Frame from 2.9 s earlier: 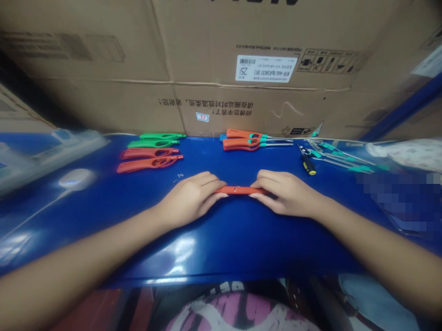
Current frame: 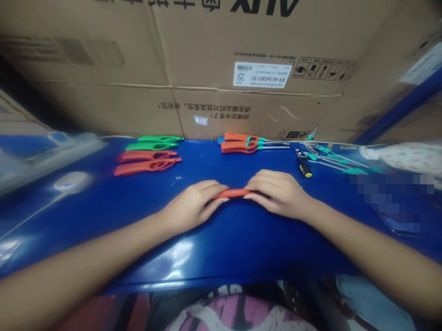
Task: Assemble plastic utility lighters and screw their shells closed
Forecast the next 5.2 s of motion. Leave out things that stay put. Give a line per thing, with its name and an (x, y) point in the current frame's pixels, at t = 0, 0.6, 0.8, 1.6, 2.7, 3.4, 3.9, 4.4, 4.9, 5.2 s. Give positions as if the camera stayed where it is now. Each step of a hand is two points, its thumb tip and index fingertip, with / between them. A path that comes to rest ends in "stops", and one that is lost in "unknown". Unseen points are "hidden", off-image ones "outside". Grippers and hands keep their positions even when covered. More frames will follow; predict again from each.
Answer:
left hand: (227, 201)/(232, 192) (223, 198)/(229, 190) (224, 200)/(231, 190) (223, 197)/(229, 188) (221, 197)/(227, 190) (224, 206)/(228, 202) (223, 201)/(229, 190) (225, 194)/(221, 193) (229, 201)/(227, 193) (222, 200)/(226, 186)
right hand: (248, 196)/(246, 192) (255, 189)/(257, 191) (252, 191)/(252, 189) (256, 189)/(253, 176) (255, 187)/(250, 184) (257, 193)/(250, 192) (254, 192)/(252, 190) (253, 191)/(252, 188) (256, 191)/(259, 192) (258, 188)/(263, 191)

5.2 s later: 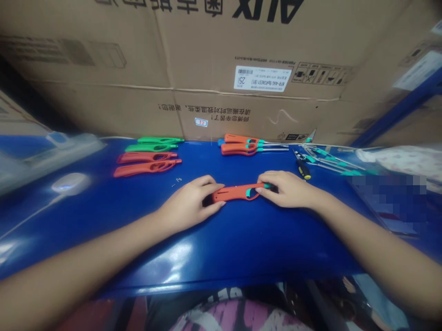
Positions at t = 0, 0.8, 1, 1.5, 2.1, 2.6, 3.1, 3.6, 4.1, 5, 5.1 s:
orange utility lighter with teal collar: (241, 192) (241, 193) (242, 194) (241, 194) (222, 202) (220, 205) (239, 202) (249, 198) (247, 198) (239, 198) (239, 198)
black and yellow screwdriver: (303, 168) (307, 153) (308, 149) (310, 139) (182, 158) (180, 162) (257, 153) (266, 162) (265, 163) (268, 180) (265, 178)
tiny metal screw: hidden hidden hidden hidden hidden hidden (212, 176) (226, 192) (225, 196) (233, 216) (232, 216)
left hand: (223, 202)/(226, 188) (219, 200)/(223, 189) (218, 199)/(223, 188) (219, 201)/(226, 187) (219, 210)/(229, 198) (219, 211)/(226, 204) (223, 211)/(232, 196) (231, 203)/(231, 191) (229, 199)/(230, 200) (237, 221)/(238, 221) (238, 222)/(237, 221)
right hand: (258, 190)/(263, 192) (286, 165)/(288, 160) (299, 167)/(302, 157) (302, 139)/(301, 133) (174, 147)/(186, 151) (171, 150)/(183, 154) (259, 148)/(263, 145) (268, 149)/(269, 151) (266, 151)/(268, 152) (257, 194)/(268, 161) (258, 191)/(263, 154)

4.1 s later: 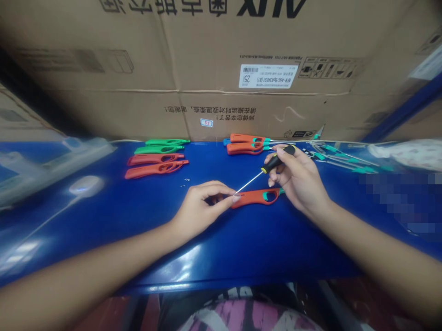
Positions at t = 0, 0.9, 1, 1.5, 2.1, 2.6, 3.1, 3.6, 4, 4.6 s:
orange utility lighter with teal collar: (258, 197) (250, 197) (250, 197) (250, 197) (250, 197) (253, 204) (251, 204) stops
black and yellow screwdriver: (274, 162) (279, 179) (275, 176) (268, 180) (275, 165) (270, 173) (271, 174) (269, 176) (267, 177) (254, 167)
tiny metal screw: (234, 195) (243, 216) (243, 216) (241, 216) (239, 198) (238, 202) stops
left hand: (238, 198)/(239, 200) (247, 221)/(247, 221) (247, 221)/(247, 221) (247, 221)/(244, 221) (238, 214)/(241, 191) (242, 217)/(246, 200) stops
right hand: (275, 149)/(276, 150) (269, 193)/(280, 160) (269, 190)/(273, 153) (257, 198)/(270, 153) (264, 178)/(285, 138) (259, 190)/(278, 150) (260, 192)/(280, 152) (258, 193)/(277, 154) (257, 194)/(274, 155) (239, 183)/(248, 147)

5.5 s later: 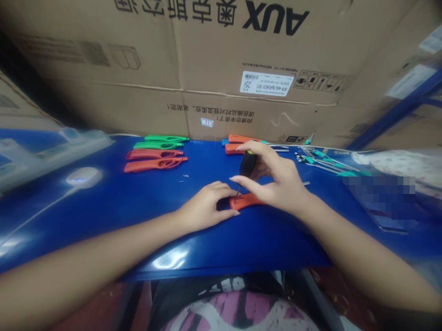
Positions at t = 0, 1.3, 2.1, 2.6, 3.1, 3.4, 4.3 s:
orange utility lighter with teal collar: (249, 200) (260, 198) (257, 199) (254, 199) (255, 199) (255, 197) (252, 197)
black and yellow screwdriver: (247, 166) (250, 169) (256, 173) (251, 171) (250, 172) (249, 172) (249, 177)
right hand: (238, 179)/(236, 151) (255, 169)/(241, 153) (258, 177)/(242, 154) (256, 174)/(243, 149) (254, 172)/(240, 156) (258, 174)/(241, 153) (259, 178)/(237, 157)

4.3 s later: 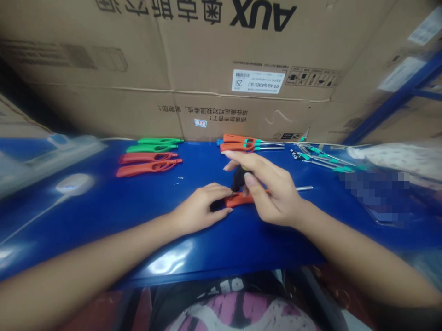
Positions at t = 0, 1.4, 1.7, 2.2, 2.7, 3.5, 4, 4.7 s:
black and yellow screwdriver: (239, 178) (246, 169) (243, 164) (241, 171) (246, 172) (245, 178) (242, 172) (246, 173)
right hand: (250, 179)/(225, 158) (239, 175)/(232, 155) (250, 157)/(233, 144) (244, 170)/(231, 155) (238, 177)/(232, 158) (240, 182)/(229, 166) (248, 171)/(228, 156) (245, 174)/(237, 157)

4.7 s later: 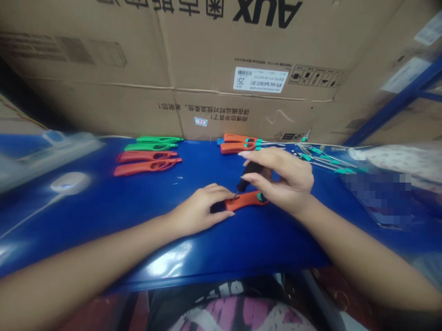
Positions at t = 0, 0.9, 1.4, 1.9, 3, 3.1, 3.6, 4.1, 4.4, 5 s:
black and yellow screwdriver: (249, 174) (239, 176) (238, 176) (244, 175) (244, 176) (239, 177) (237, 179) (241, 177) (234, 175) (295, 141)
left hand: (235, 215)/(240, 200) (235, 215)/(240, 199) (235, 215)/(241, 199) (234, 215)/(240, 199) (234, 215)/(240, 199) (234, 214)/(241, 199) (234, 214)/(240, 200) (235, 215)/(240, 198) (235, 214)/(239, 201) (224, 203)/(231, 191)
right hand: (247, 175)/(239, 157) (246, 180)/(228, 161) (246, 175)/(227, 156) (243, 180)/(231, 157) (240, 181)/(230, 161) (242, 179)/(228, 160) (244, 181)/(222, 163) (243, 178)/(231, 163) (240, 177)/(225, 158) (279, 145)/(284, 143)

